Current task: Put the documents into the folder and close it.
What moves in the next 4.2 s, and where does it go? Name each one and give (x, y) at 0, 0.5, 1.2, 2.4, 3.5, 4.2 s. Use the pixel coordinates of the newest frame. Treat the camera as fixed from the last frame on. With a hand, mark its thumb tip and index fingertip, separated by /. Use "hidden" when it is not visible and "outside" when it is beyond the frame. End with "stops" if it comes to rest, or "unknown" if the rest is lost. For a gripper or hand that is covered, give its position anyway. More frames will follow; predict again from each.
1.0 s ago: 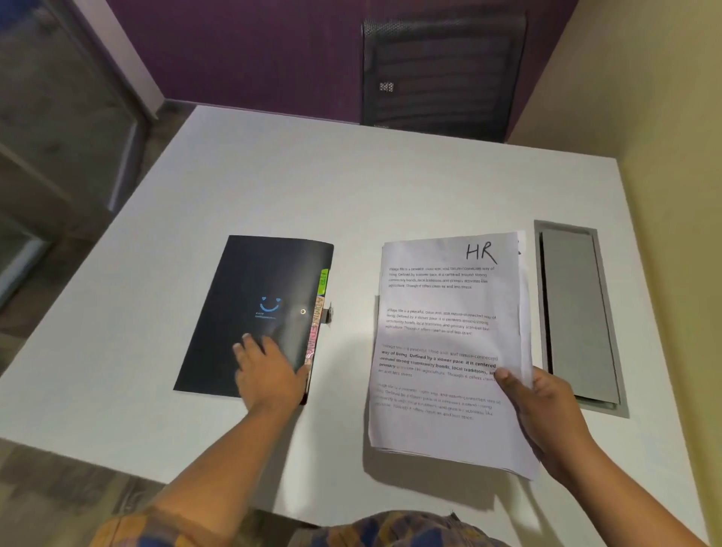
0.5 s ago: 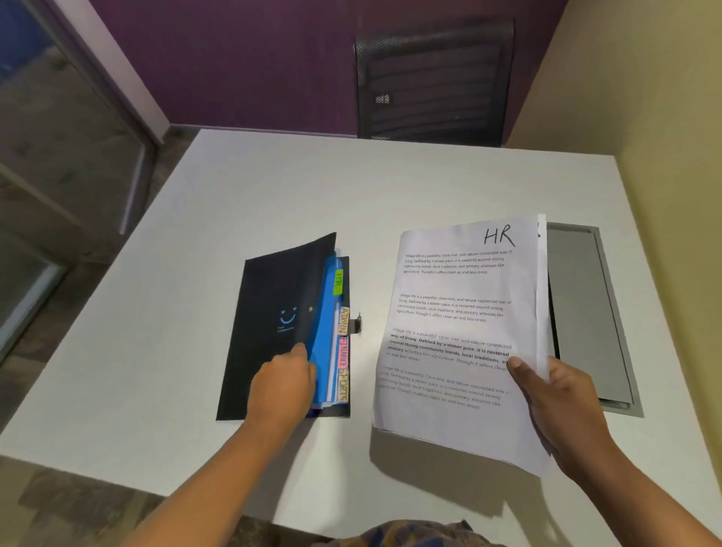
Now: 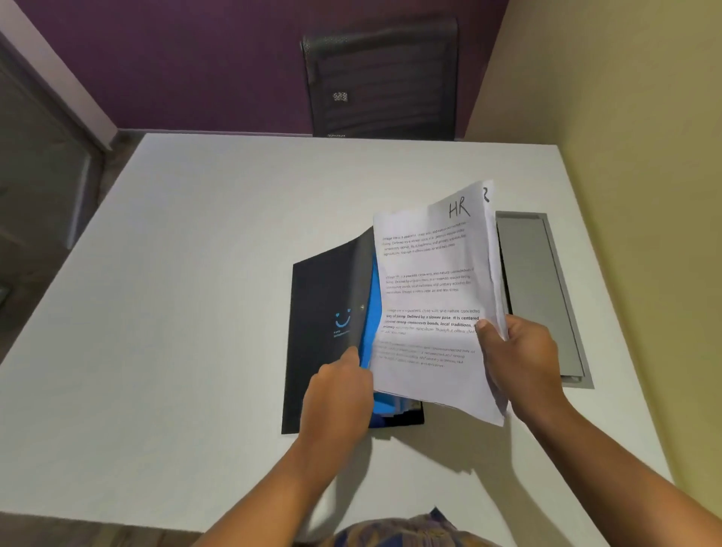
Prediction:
black document folder with blue smiley: (341, 336) (356, 327) (405, 322) (400, 330) stops
stack of white printed papers marked HR: (438, 305) (429, 314) (435, 325) hidden hidden hidden
left hand: (353, 370)/(355, 377) (380, 355)/(381, 358) (424, 350)/(429, 348) (403, 373)/(380, 314) (404, 372)/(378, 313) (391, 367)/(366, 323)
right hand: (483, 318)/(474, 338) (470, 321)/(475, 354) (428, 334)/(432, 332) (440, 321)/(460, 322) (442, 322)/(461, 316) (437, 352)/(463, 311)

